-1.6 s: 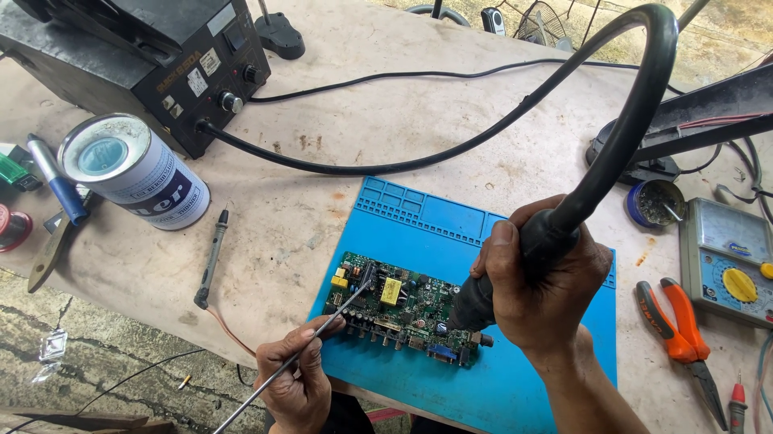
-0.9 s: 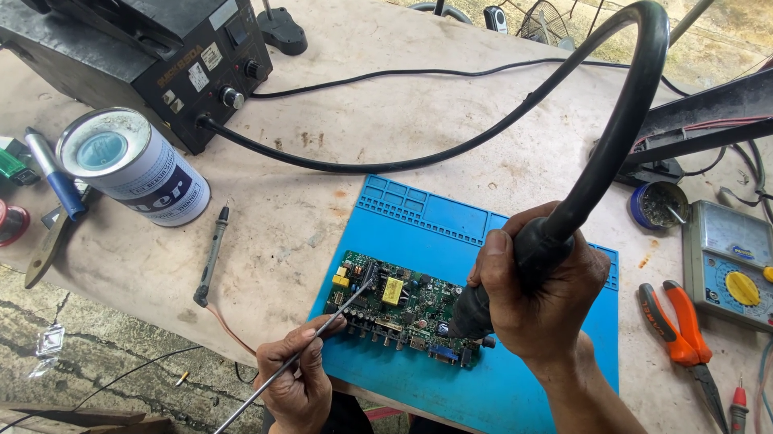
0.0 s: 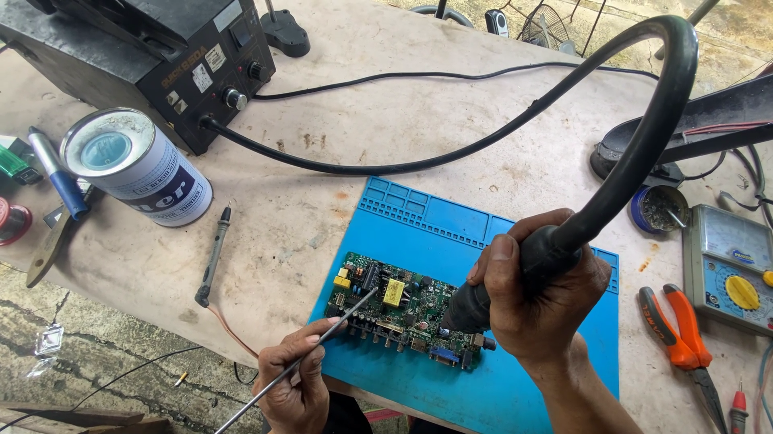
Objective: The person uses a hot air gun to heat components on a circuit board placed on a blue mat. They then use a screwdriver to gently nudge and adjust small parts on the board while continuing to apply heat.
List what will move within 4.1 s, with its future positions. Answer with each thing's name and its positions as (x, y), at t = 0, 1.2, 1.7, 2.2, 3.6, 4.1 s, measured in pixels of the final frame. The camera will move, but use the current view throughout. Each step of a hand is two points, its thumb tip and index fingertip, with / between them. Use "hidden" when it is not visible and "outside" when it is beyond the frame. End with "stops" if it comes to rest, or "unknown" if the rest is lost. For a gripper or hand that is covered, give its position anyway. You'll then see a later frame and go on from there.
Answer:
long screwdriver with green handle: (291, 365) (313, 387) (301, 385) (303, 383) (291, 387) (291, 387)
left hand: (315, 347)/(312, 344) (371, 359)/(378, 359) (365, 358)/(370, 355) (365, 359)/(370, 355) (361, 361)/(368, 357) (359, 361)/(365, 360)

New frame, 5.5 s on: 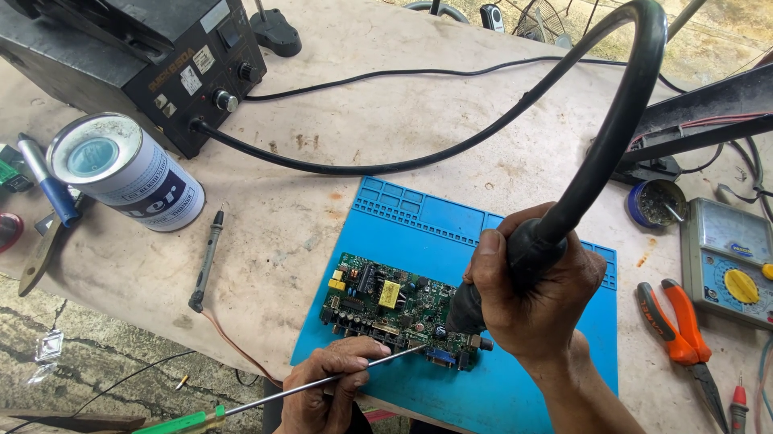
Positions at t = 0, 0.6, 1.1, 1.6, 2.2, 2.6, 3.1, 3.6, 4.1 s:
long screwdriver with green handle: (286, 393) (285, 393) (286, 392) (286, 391) (300, 389) (300, 390) (304, 389) (318, 385) (308, 383)
left hand: (357, 365)/(361, 363) (358, 363)/(363, 362) (359, 363)/(362, 361) (359, 365)/(363, 363) (366, 360)/(368, 357) (368, 361)/(370, 355) (370, 361)/(369, 355) (349, 366)/(352, 360) (322, 373)/(328, 366)
right hand: (485, 231)/(495, 243) (472, 245)/(477, 258) (487, 233)/(495, 247) (478, 241)/(485, 257) (486, 237)/(494, 251) (485, 239)/(491, 254) (482, 244)/(485, 263) (478, 244)/(484, 260) (485, 243)/(488, 261)

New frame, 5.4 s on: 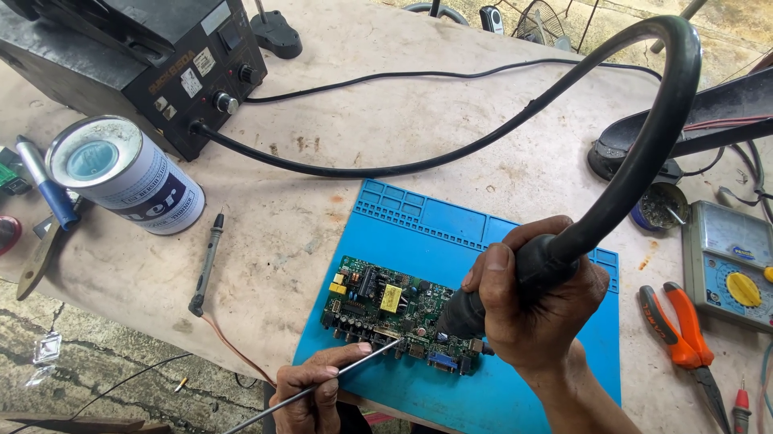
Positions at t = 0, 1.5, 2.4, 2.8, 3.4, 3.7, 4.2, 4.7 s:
black hot air gun with hose: (516, 277) (500, 282) (516, 275) (508, 278) (524, 270) (512, 275) (518, 272) (504, 279)
right hand: (491, 243)/(496, 262) (473, 253)/(477, 267) (491, 239)/(495, 256) (479, 242)/(486, 258) (497, 237)/(505, 249) (487, 238)/(492, 256) (492, 237)/(499, 251) (477, 245)/(484, 260)

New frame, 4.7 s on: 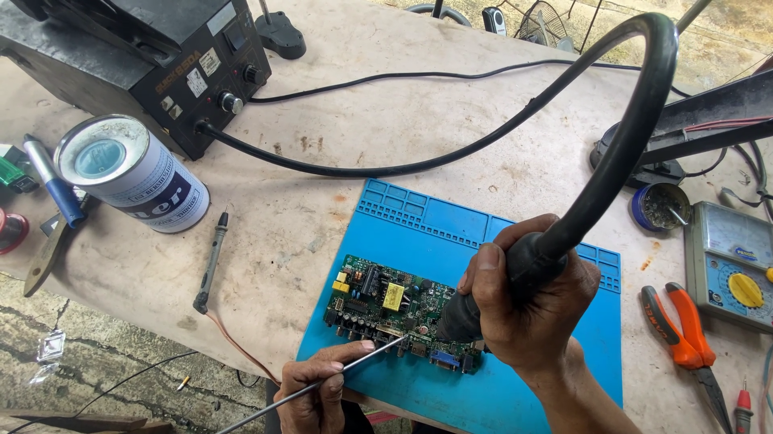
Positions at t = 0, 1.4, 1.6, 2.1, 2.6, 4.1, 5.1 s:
long screwdriver with green handle: (309, 387) (318, 394) (319, 394) (323, 392) (303, 395) (290, 399) (297, 395)
left hand: (332, 373)/(334, 370) (368, 365)/(372, 366) (371, 366)/(374, 365) (375, 367)/(378, 363) (366, 368)/(369, 367) stops

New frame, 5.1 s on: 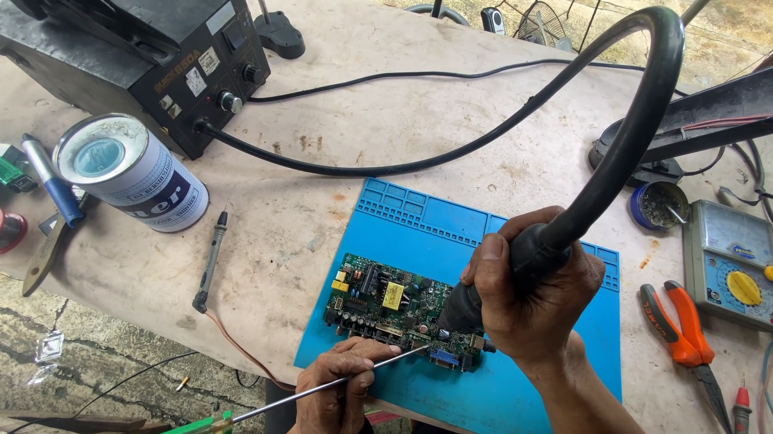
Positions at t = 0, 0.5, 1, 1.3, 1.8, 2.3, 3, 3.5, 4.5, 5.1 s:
black hot air gun with hose: (511, 269) (524, 266) (526, 266) (535, 265) (537, 266) (534, 266) (534, 267) (534, 266) (519, 271) (512, 275)
long screwdriver with green handle: (297, 395) (296, 393) (294, 395) (339, 383) (356, 391) (392, 381) (392, 380) (366, 378) (351, 386) (344, 387)
left hand: (365, 367)/(366, 364) (363, 367)/(364, 365) (364, 366)/(366, 364) (340, 386)/(353, 367) (367, 399)/(377, 374) (411, 391)/(416, 362) (412, 384)/(417, 358) (403, 357)/(409, 339) (375, 380)/(378, 360) (372, 371)/(377, 365)
right hand: (486, 233)/(492, 249) (496, 230)/(504, 242) (497, 229)/(507, 240) (510, 229)/(518, 241) (510, 229)/(517, 239) (510, 228)/(515, 242) (510, 227)/(516, 243) (510, 228)/(517, 239) (496, 233)/(501, 251) (489, 241)/(492, 256)

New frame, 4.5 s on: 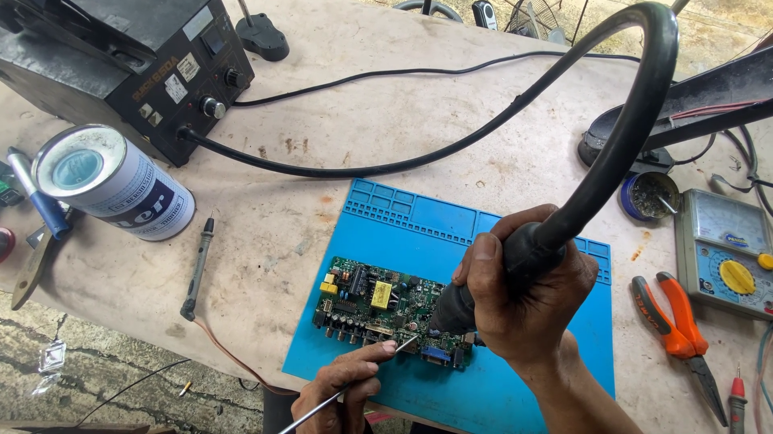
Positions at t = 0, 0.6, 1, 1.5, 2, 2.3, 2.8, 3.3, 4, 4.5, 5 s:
long screwdriver with green handle: (344, 388) (336, 390) (335, 391) (332, 390) (335, 390) (333, 390) (329, 390) (329, 389) (343, 393) (332, 393) (318, 361)
left hand: (368, 381)/(371, 361) (364, 373)/(368, 367) (365, 374)/(367, 369) (366, 371)/(367, 370) (371, 371)/(366, 369) (372, 371)/(366, 371) (368, 369)/(367, 367) (365, 370)/(369, 365) (375, 377)/(374, 370) (358, 377)/(356, 377) (345, 356)/(360, 330)

